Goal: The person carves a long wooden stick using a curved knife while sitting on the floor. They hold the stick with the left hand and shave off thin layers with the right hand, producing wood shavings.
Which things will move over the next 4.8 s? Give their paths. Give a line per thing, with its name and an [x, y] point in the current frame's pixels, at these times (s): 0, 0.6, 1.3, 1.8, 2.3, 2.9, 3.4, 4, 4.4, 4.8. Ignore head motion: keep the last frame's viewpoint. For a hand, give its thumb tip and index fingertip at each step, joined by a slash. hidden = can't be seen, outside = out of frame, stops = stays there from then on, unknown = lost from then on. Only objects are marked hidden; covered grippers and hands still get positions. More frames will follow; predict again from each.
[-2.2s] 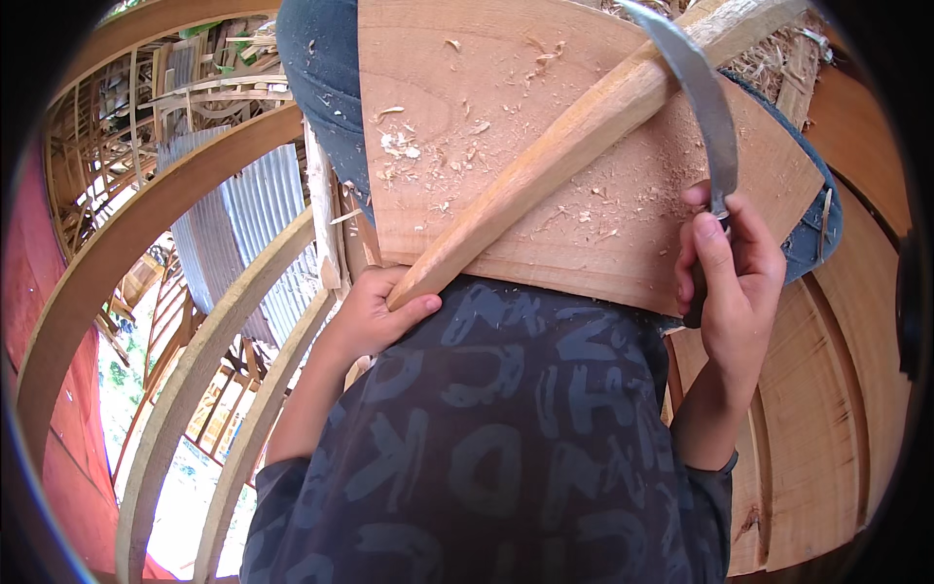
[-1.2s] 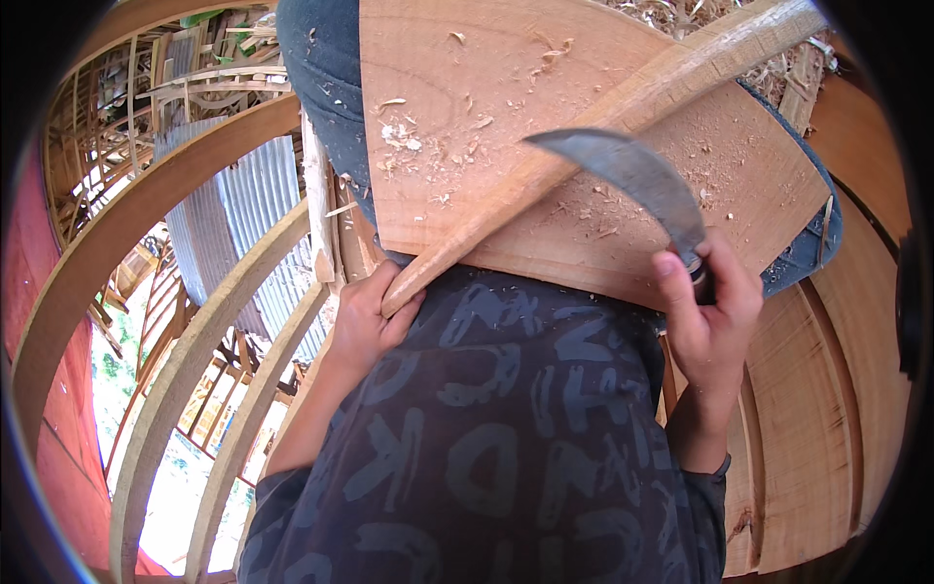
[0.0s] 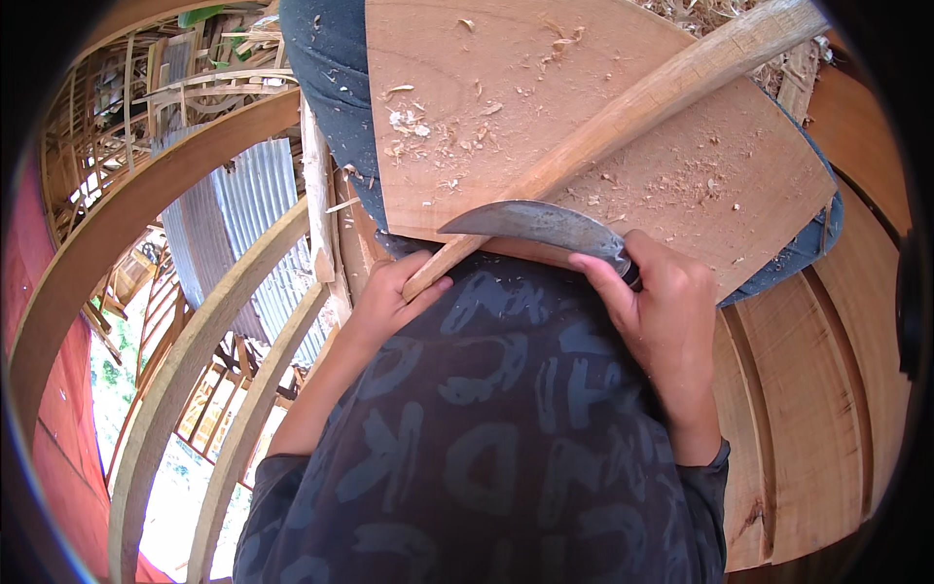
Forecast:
long wooden stick: [628, 117] [635, 75] [667, 33] outside outside outside outside outside outside outside
curved knife: [562, 228] [874, 234] [869, 242] [840, 213] [845, 184] [798, 21] [719, 39] [759, 8] outside outside
flat wooden board: [576, 139] [576, 139] [607, 164] [606, 157] [622, 151] [649, 148] stops
left hand: [447, 280]/[434, 277] [448, 269]/[439, 243] [453, 271]/[448, 251] [433, 261]/[430, 265] [388, 251]/[383, 254] [398, 230]/[384, 235] [400, 200]/[387, 204] [394, 193]/[381, 197] [394, 193]/[382, 196] [401, 188]/[390, 190]
right hand: [583, 262]/[639, 272] [842, 245]/[821, 263] [823, 222]/[823, 261] [797, 209]/[792, 248] [836, 192]/[828, 205] [809, 58]/[842, 124] [761, 76]/[794, 133] [795, 61]/[820, 120] [787, 39]/[806, 101] [773, 48]/[790, 110]

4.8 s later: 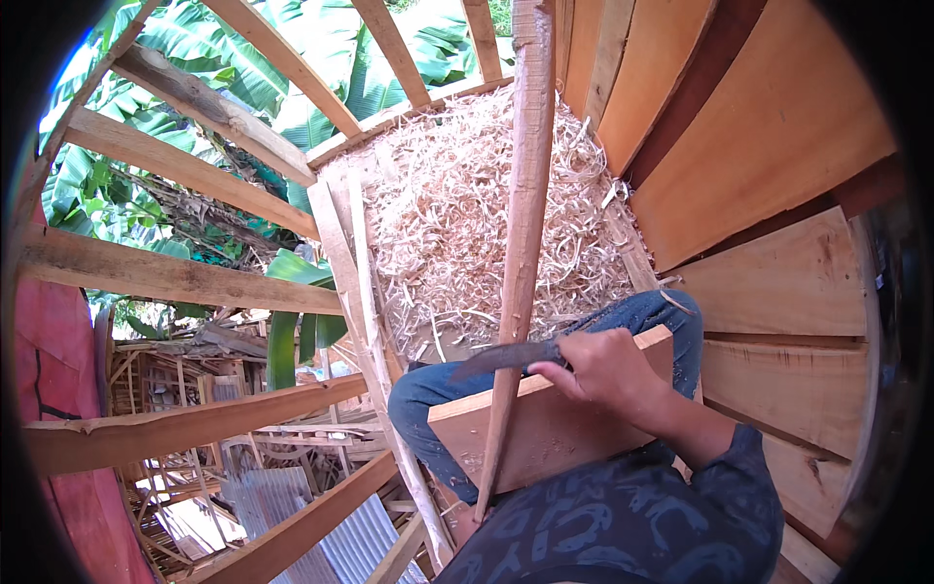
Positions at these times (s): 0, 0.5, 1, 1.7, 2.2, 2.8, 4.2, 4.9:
long wooden stick: [525, 226] [518, 232] [524, 225] [520, 240] [506, 238] [499, 238] [503, 228] [503, 227]
curved knife: [518, 355] [527, 334] [519, 395] [538, 344] [534, 336] [519, 398] [511, 371] [515, 332]
left hand: [476, 495]/[470, 499] [475, 500]/[469, 504] [479, 502]/[473, 506] [483, 513]/[478, 516] stops
right hand: [536, 372]/[571, 362] [538, 361]/[573, 357] [555, 424]/[556, 408] [579, 388]/[574, 371] [574, 389]/[566, 374] [560, 400]/[555, 389] [560, 396]/[548, 391] [560, 374]/[544, 370]

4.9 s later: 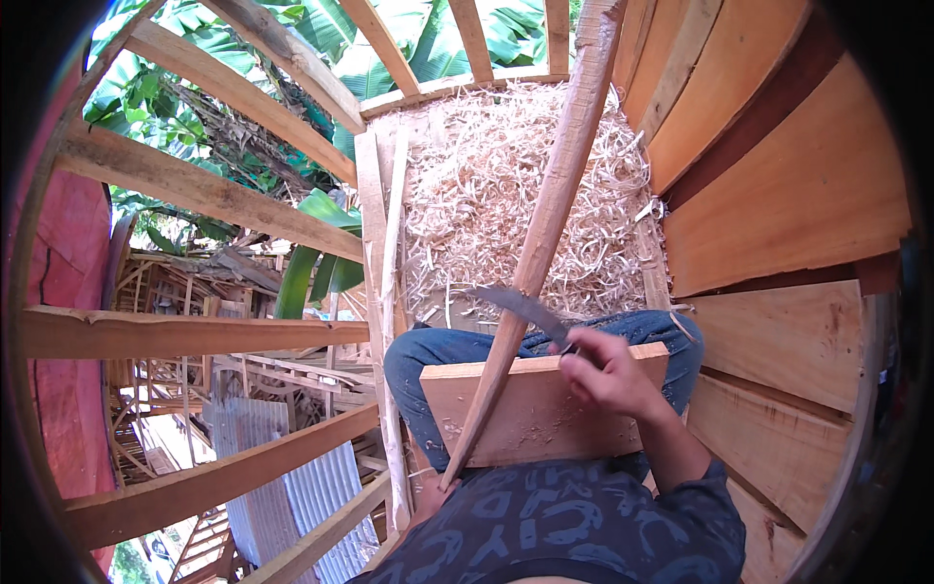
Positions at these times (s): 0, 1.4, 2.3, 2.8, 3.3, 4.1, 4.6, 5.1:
long wooden stick: [550, 216] [588, 220] [585, 225] [584, 226] [583, 228] [590, 221] [601, 221] [602, 228]
curved knife: [536, 312] [506, 387] [553, 315] [558, 320] [556, 318] [509, 393] [559, 318] [549, 324]
right hand: [565, 363]/[552, 356] [552, 398]/[544, 386] [577, 373]/[568, 367] [580, 380]/[576, 354] [573, 372]/[577, 350] [551, 415]/[550, 395] [578, 384]/[574, 363] [566, 395]/[560, 374]

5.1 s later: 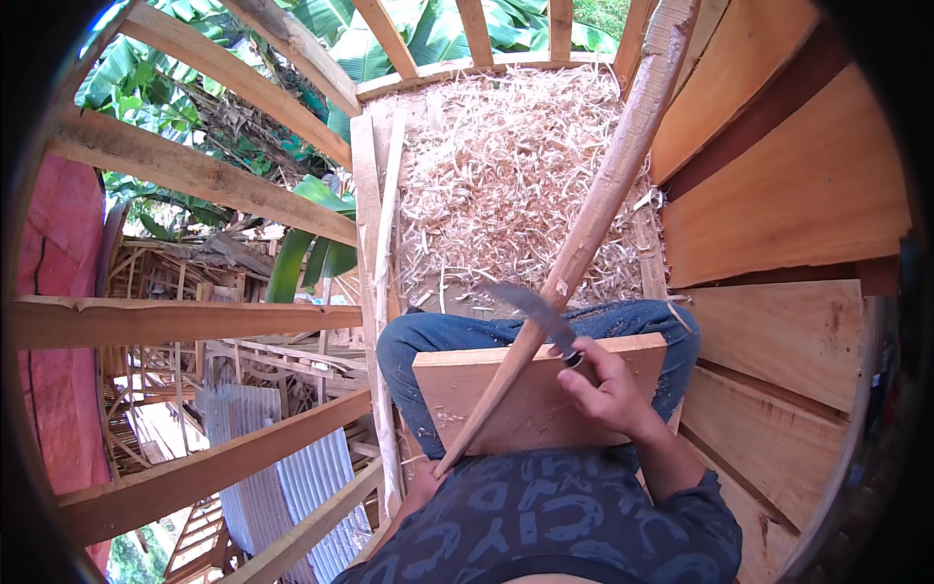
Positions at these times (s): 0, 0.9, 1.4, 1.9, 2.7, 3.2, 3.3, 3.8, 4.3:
curved knife: [543, 312] [556, 301] [540, 328] [561, 300] [560, 301] [517, 361] [519, 357] [563, 316] [574, 301]
right hand: [560, 384]/[554, 363] [568, 359]/[576, 333] [561, 393]/[557, 372] [567, 373]/[560, 360] [563, 356]/[570, 344] [541, 402]/[545, 386] [561, 384]/[560, 373] [566, 383]/[561, 374] [577, 370]/[571, 364]

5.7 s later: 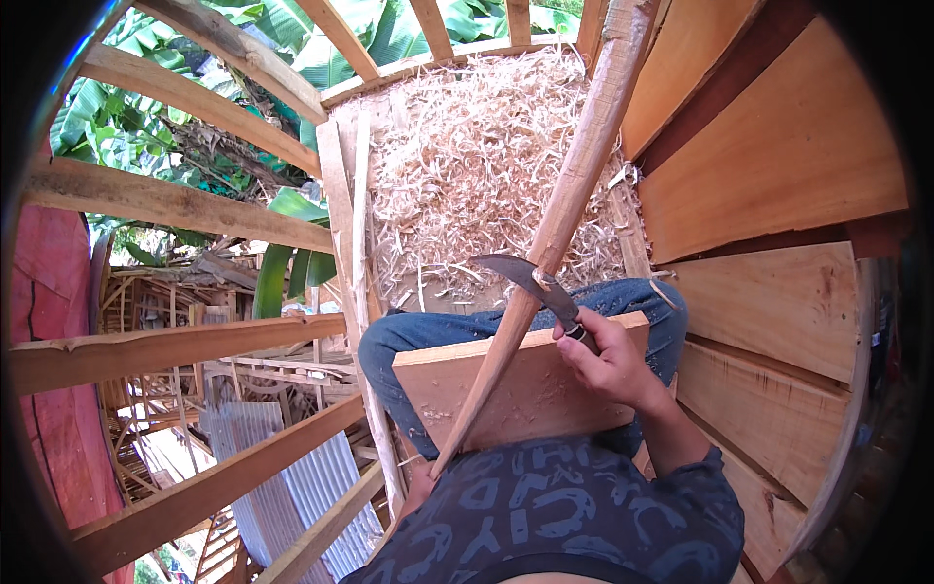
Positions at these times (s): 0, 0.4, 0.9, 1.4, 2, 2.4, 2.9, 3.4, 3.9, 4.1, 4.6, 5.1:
long wooden stick: [565, 204] [565, 206] [561, 209] [561, 208] [561, 207] [573, 210] [591, 207] [594, 218] [591, 221] [590, 223] [563, 226] [557, 230]
curved knife: [543, 288] [502, 345] [547, 279] [550, 275] [519, 336] [556, 309] [569, 299] [623, 240] [581, 280] [590, 261] [527, 336] [592, 242]
right hand: [560, 346]/[555, 345] [536, 387]/[532, 385] [556, 349]/[552, 348] [560, 339]/[556, 341] [546, 367]/[552, 357] [562, 336]/[586, 334] [580, 316]/[619, 316] [637, 258]/[657, 277] [582, 290]/[622, 287] [587, 277]/[624, 279] [545, 347]/[586, 339] [612, 260]/[651, 279]

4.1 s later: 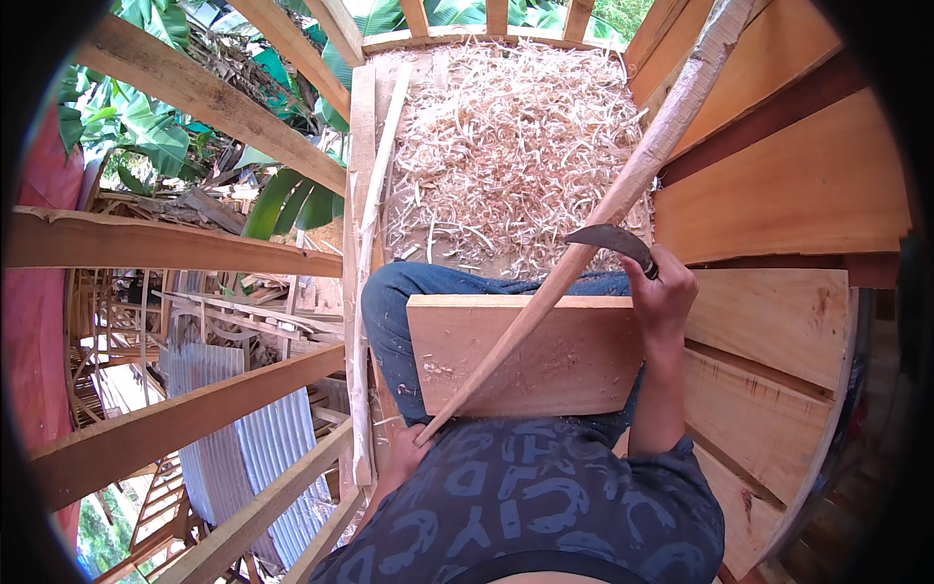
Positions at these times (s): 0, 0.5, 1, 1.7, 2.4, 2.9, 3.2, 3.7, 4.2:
long wooden stick: [607, 216] [580, 214] [573, 217] [574, 218] [568, 202] [565, 200] [573, 191] [541, 213] [533, 243]
curved knife: [620, 241] [548, 301] [623, 225] [554, 290] [573, 277] [629, 206] [679, 229] [677, 231] [672, 251]
left hand: [434, 437]/[430, 434] [431, 438]/[428, 433] [434, 440]/[427, 439] [436, 442]/[430, 441] [435, 443]/[429, 442] [437, 436]/[432, 436] [435, 433]/[431, 434] [422, 444]/[419, 458] [426, 439]/[418, 455]
right hand: [617, 254]/[647, 265] [566, 313]/[602, 315] [641, 244]/[669, 271] [576, 295]/[613, 304] [590, 295]/[619, 307] [642, 226]/[667, 256] [689, 246]/[695, 270] [676, 251]/[680, 279] [668, 271]/[667, 284]

